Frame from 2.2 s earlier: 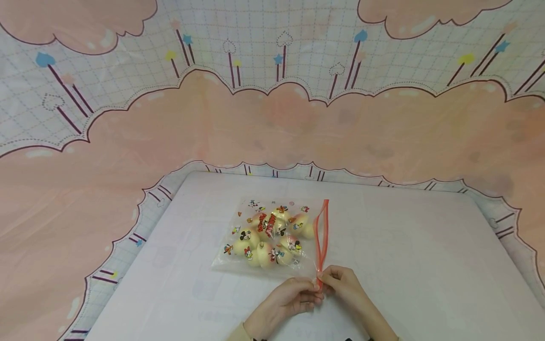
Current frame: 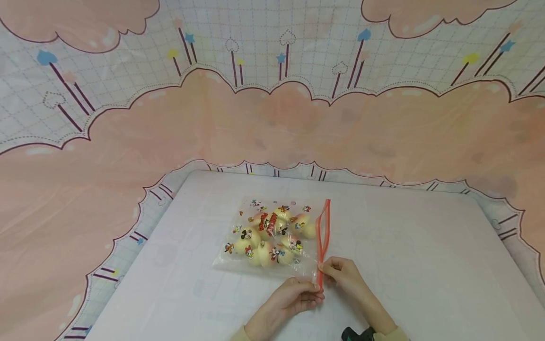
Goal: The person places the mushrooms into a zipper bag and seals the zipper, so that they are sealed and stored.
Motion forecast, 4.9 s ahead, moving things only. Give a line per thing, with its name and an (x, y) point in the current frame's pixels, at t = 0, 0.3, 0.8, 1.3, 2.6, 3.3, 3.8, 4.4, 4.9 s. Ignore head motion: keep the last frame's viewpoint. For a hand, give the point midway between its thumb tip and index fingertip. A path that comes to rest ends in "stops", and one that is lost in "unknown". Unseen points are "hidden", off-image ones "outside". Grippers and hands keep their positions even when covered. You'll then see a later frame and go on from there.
right hand: (315, 269) (316, 267) (315, 264) (315, 261) (315, 255) (316, 252) (316, 250) stops

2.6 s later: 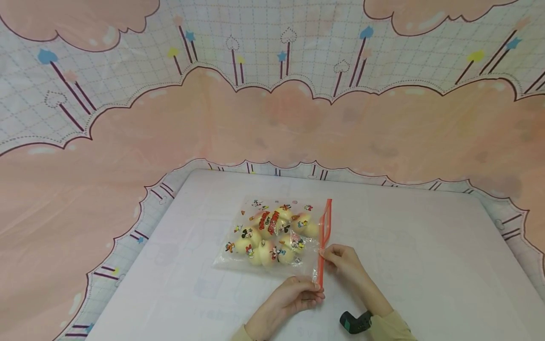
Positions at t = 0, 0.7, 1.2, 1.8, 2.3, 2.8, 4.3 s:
right hand: (316, 255) (317, 252) (316, 250) (316, 247) (316, 246) (317, 245) (317, 240)

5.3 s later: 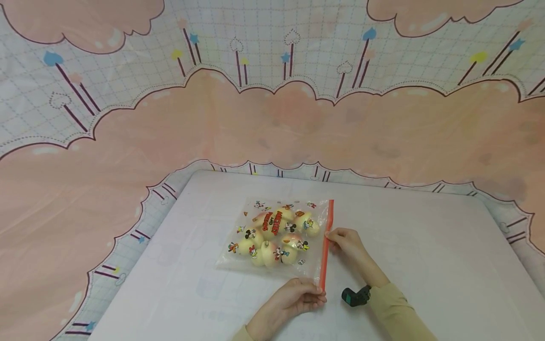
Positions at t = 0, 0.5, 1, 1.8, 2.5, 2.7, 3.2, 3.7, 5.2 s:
right hand: (321, 237) (321, 235) (321, 233) (322, 231) (321, 228) (321, 227) (322, 226) (322, 223) (322, 218)

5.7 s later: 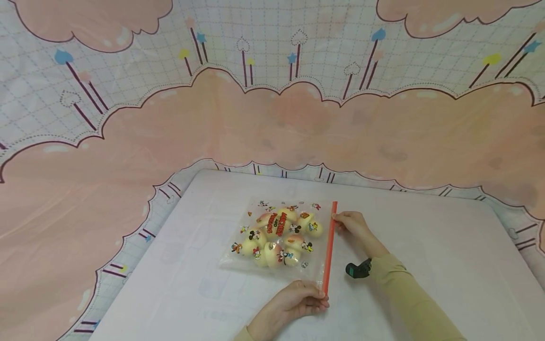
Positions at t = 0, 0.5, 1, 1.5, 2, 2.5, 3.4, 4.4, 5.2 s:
right hand: (327, 219) (327, 218) (328, 216) (328, 214) (328, 213) (328, 211) (329, 208) (329, 206) (331, 212)

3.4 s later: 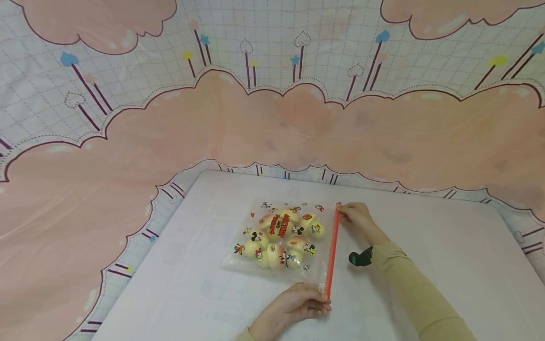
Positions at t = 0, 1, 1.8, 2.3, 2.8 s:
right hand: (332, 210) (332, 207) (333, 214) (335, 221) (338, 226)

